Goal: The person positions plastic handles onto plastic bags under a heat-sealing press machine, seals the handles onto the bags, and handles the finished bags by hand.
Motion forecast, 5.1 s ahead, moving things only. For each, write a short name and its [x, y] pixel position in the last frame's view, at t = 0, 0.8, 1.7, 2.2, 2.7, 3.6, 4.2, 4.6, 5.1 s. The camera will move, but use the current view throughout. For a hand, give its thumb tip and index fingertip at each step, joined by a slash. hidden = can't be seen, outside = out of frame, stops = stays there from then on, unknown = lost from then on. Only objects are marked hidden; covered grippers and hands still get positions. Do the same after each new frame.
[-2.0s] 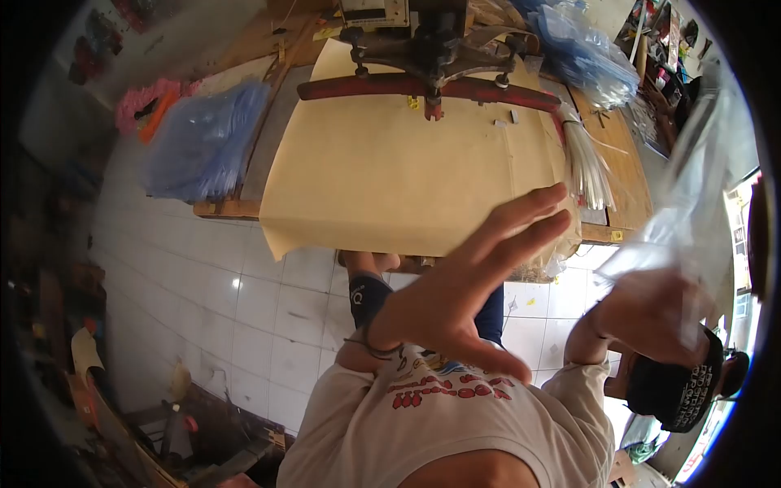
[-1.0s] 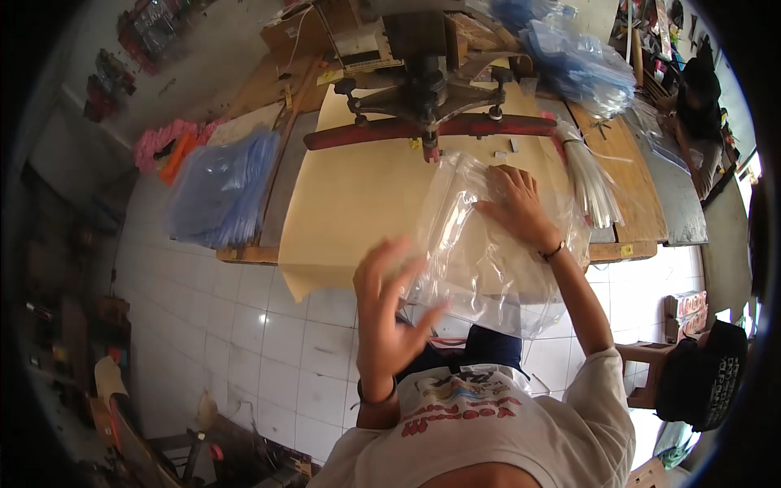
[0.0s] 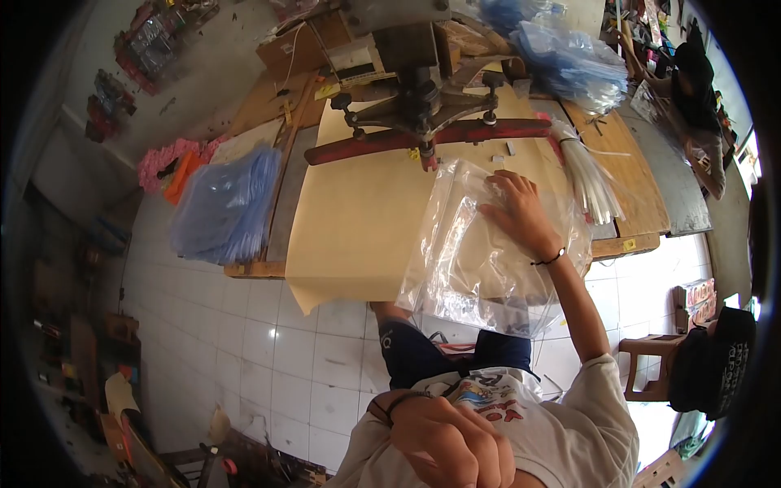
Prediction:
clear plastic bag: [488, 250] [487, 291] [385, 333] [332, 311] [348, 317] [358, 278] [354, 231] [387, 187] [405, 178]
left hand: outside [451, 284]/[426, 230] [318, 340]/[314, 328] [313, 378]/[299, 355] [336, 343]/[330, 324] [409, 352]/[410, 340] [344, 302]/[342, 297] [340, 215]/[342, 214] [354, 202]/[341, 192]
right hand: [488, 208]/[494, 179] [481, 247]/[477, 231] [494, 278]/[491, 250] [427, 322]/[419, 281] [360, 229]/[357, 197] [391, 223]/[406, 211] [410, 193]/[424, 190] [448, 159]/[460, 153] [469, 157]/[479, 148]

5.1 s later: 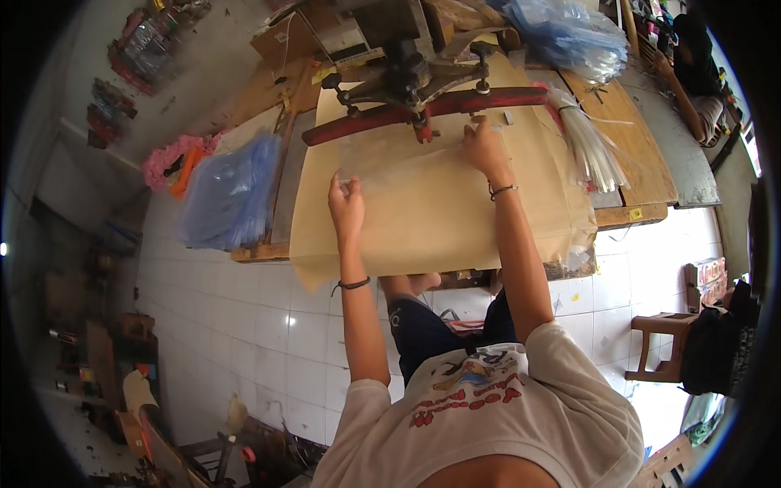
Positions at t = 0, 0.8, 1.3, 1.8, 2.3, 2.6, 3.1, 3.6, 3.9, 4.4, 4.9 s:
clear plastic bag: [403, 152] [406, 146] [433, 134] [435, 129] [440, 124] stops
left hand: [353, 179]/[340, 170] [350, 160]/[349, 150] [386, 137]/[376, 127] [392, 150]/[378, 136] [384, 145]/[375, 133] [386, 139]/[377, 136] [390, 137]/[384, 135] [393, 136]/[386, 135] [394, 135]/[389, 130] [397, 138]/[398, 125] [395, 138]/[400, 125]
right hand: [465, 128]/[476, 119] [474, 129]/[480, 123] [481, 112]/[498, 110] [484, 145]/[489, 116] [501, 128]/[491, 113] [490, 129]/[487, 118] [489, 135]/[480, 128] [476, 128]/[476, 126] [477, 126]/[472, 121] [482, 129]/[472, 122] [481, 131]/[475, 123]

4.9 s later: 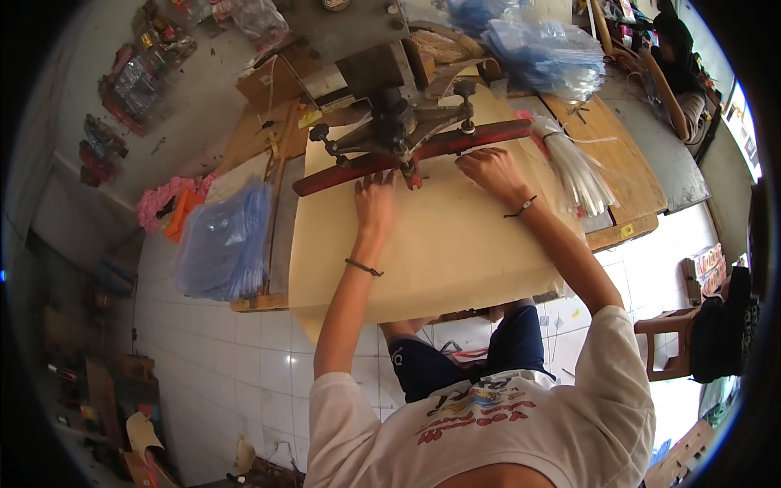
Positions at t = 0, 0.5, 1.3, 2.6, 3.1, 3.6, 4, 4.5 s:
left hand: [385, 184]/[389, 170] [377, 184]/[383, 165] [379, 185]/[387, 166] [395, 179]/[388, 164] [391, 174]/[386, 168] [400, 178]/[400, 171] [406, 179]/[411, 166] [411, 175]/[418, 162]
right hand: [469, 170]/[462, 162] [473, 173]/[459, 152] [466, 169]/[458, 156] [473, 169]/[462, 155] [465, 178]/[459, 160] [455, 196]/[456, 165] [468, 184]/[461, 162] [472, 177]/[464, 156]

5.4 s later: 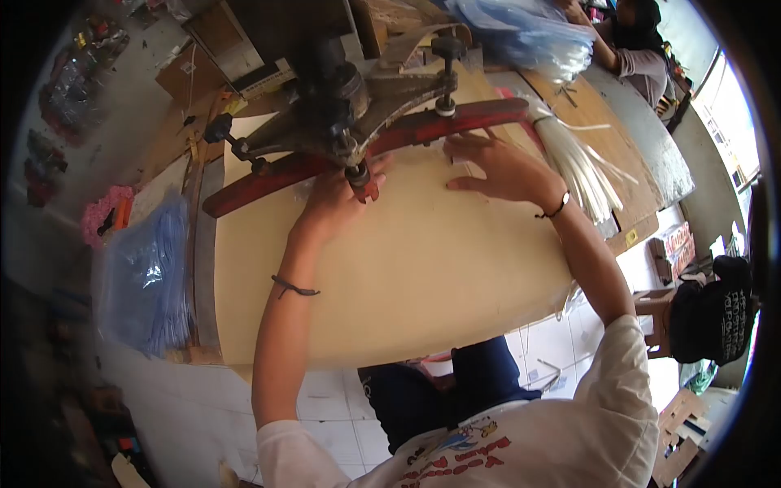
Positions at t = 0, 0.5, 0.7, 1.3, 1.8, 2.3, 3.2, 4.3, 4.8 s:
clear plastic bag: [400, 154] [399, 155] [399, 155] [405, 152] [408, 152] [408, 157] [390, 158] [354, 177] [362, 177]
left hand: [382, 179]/[392, 156] [381, 177]/[375, 148] [386, 173]/[383, 149] [388, 183]/[387, 150] [390, 181]/[391, 151] [453, 180]/[454, 146] [452, 183]/[455, 148] [454, 182]/[452, 152] [457, 178]/[451, 148]
right hand: [453, 186]/[451, 156] [436, 177]/[433, 138] [437, 173]/[441, 137] [457, 178]/[446, 140] [445, 190]/[447, 136] [464, 152]/[454, 128] [445, 119]/[431, 102] [474, 101]/[465, 80] [588, 207]/[544, 191]

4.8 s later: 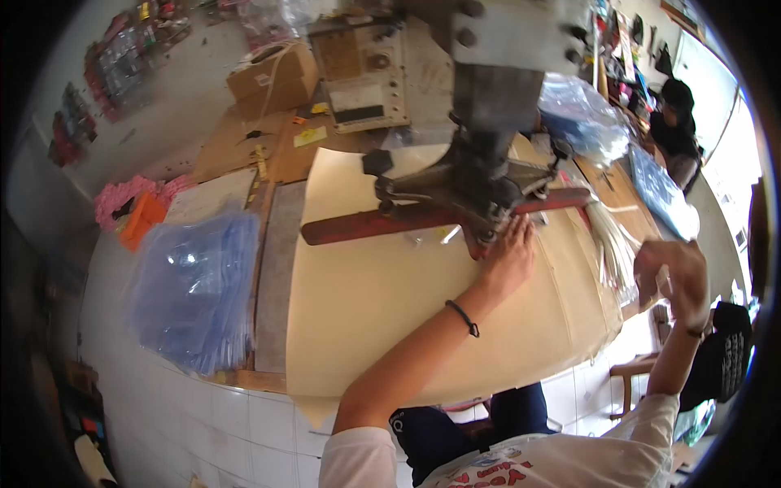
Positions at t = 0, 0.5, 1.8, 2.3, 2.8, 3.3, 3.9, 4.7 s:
clear plastic bag: [449, 234] [446, 235] [447, 238] [449, 239] [447, 234] [480, 230] [483, 226] [503, 228]
left hand: [530, 247]/[527, 221] [530, 245]/[528, 221] [530, 249]/[527, 223] [532, 247]/[528, 222] [531, 245]/[527, 219] [526, 246]/[527, 217] [524, 246]/[527, 218] [470, 280]/[463, 248]
right hand: [653, 274]/[635, 266] [636, 465]/[635, 487] [481, 128]/[476, 126] [478, 128]/[474, 124] [626, 123]/[628, 122] [548, 241]/[546, 229] [543, 248]/[539, 221] [545, 251]/[540, 232]

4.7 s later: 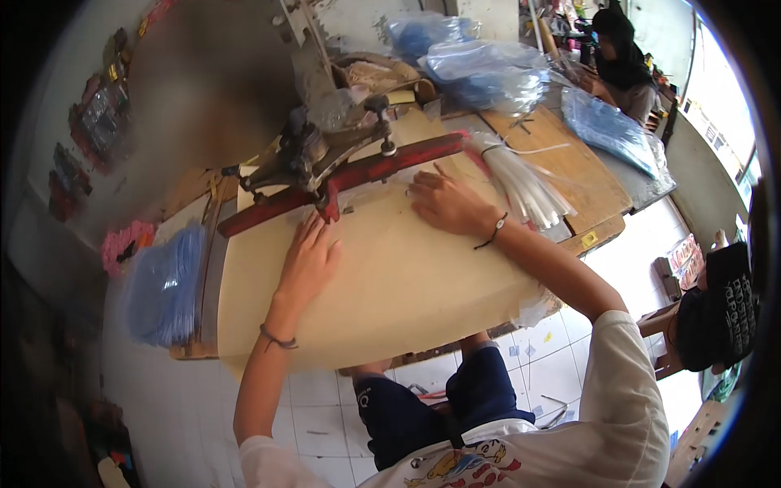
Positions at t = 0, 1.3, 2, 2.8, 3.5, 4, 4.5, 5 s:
left hand: [338, 245]/[330, 218] [336, 234]/[323, 206] [342, 235]/[338, 211] [337, 232]/[338, 209] [333, 237]/[334, 215] [323, 237]/[317, 215] [313, 238]/[308, 218] [314, 243]/[306, 220]
right hand: [419, 206]/[416, 190] [410, 202]/[407, 192] [400, 210]/[403, 189] [427, 197]/[423, 178] [416, 203]/[416, 182] stops

